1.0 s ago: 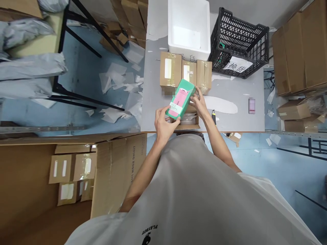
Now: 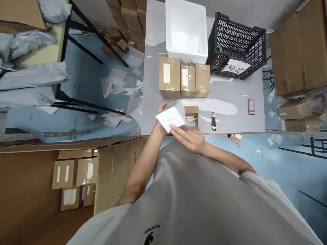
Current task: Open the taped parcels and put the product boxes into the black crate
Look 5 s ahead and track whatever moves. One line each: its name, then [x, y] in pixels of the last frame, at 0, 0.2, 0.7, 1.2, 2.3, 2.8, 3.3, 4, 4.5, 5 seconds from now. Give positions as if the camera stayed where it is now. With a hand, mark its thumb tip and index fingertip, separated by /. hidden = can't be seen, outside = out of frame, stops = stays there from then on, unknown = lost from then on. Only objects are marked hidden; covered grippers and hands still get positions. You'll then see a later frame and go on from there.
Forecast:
green product box: [171, 116] [175, 118] [200, 110] [211, 98] [220, 44] stops
open cardboard box with white padding: [191, 118] [191, 118] [191, 118] [191, 118] [191, 118] [191, 118] [187, 112] [291, 131] [313, 144] [324, 146]
left hand: [169, 100]/[172, 105] [168, 93]/[173, 98] [189, 115]/[189, 114] [204, 107]/[202, 101] [213, 55]/[209, 54] [160, 117]/[158, 118] [164, 117]/[169, 123] [203, 120]/[202, 123] [256, 140]/[252, 143] [261, 143]/[260, 143]
right hand: [175, 134]/[167, 129] [181, 143]/[171, 144] [200, 103]/[206, 91] [219, 94]/[223, 90] [222, 48]/[220, 49] [205, 119]/[205, 121] [196, 119]/[196, 122] [231, 128]/[228, 131] [273, 147]/[266, 148] [278, 149]/[273, 149]

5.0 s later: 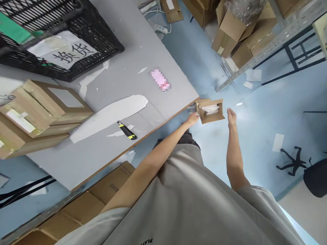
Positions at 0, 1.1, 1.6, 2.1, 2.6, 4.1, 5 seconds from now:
large taped parcel with white label: [15, 140] [15, 140] [15, 140] outside [20, 157] [98, 149] [101, 148]
left hand: [201, 116]/[199, 117] [86, 160]/[96, 153] [10, 161]/[1, 161] [6, 136]/outside [22, 165]/outside unknown
right hand: [227, 108]/[225, 109] [112, 132]/[121, 128] [33, 163]/[54, 152] [17, 167]/[45, 154] [31, 162]/[51, 153] [105, 156]/[111, 146] [117, 149]/[117, 147]

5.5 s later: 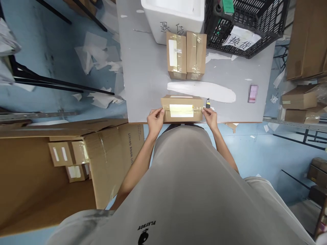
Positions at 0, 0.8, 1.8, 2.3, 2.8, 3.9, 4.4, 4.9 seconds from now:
large taped parcel with white label: [182, 110] [182, 111] [182, 110] [182, 106] [176, 110] [195, 110] [192, 110] [179, 109]
right hand: [200, 109]/[200, 109] [198, 119]/[197, 113] [199, 111]/[197, 113] [195, 119]/[195, 116] [192, 110]/[194, 112] [207, 109]/[209, 103] unknown

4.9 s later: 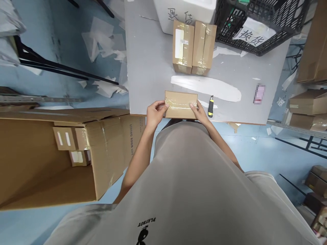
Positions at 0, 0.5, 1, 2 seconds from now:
large taped parcel with white label: [181, 105] [192, 107] [202, 107] [188, 106]
left hand: [170, 104]/[167, 103] [177, 102]/[175, 102] [188, 105]/[187, 106] [173, 102]/[174, 104]
right hand: [190, 103]/[189, 96] [207, 105]/[203, 103] [218, 107]/[219, 101] [206, 103]/[206, 105]

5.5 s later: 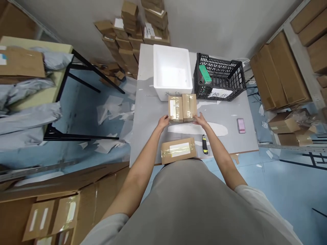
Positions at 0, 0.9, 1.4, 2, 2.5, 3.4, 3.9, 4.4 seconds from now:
small taped parcel with white label: [175, 109] [162, 109] [163, 115] stops
black and yellow utility knife: [205, 144] [205, 144] [204, 144] [196, 146] [184, 149] [151, 162] [149, 161] [173, 154]
left hand: [172, 117]/[171, 115] [160, 122]/[158, 119] [164, 145]/[163, 143] [170, 154]/[165, 143] [170, 159]/[170, 148] [171, 157]/[171, 147] [171, 156]/[171, 146] [169, 155]/[168, 147]

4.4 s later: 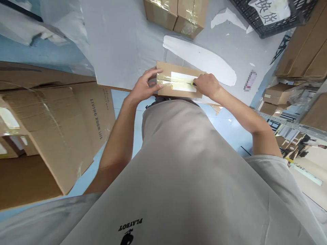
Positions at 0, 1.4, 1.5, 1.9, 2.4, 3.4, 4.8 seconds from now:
large taped parcel with white label: [180, 80] [168, 81] [167, 81] [171, 78] [190, 73] [194, 78] [194, 78]
black and yellow utility knife: [193, 84] hidden hidden [210, 88] [222, 84] [185, 83] [182, 89]
left hand: [165, 85]/[162, 73] [153, 79]/[138, 69] [152, 79]/[137, 69] [151, 79]/[139, 66] [177, 75]/[171, 66] [183, 67]/[177, 62] [188, 56]/[178, 63]

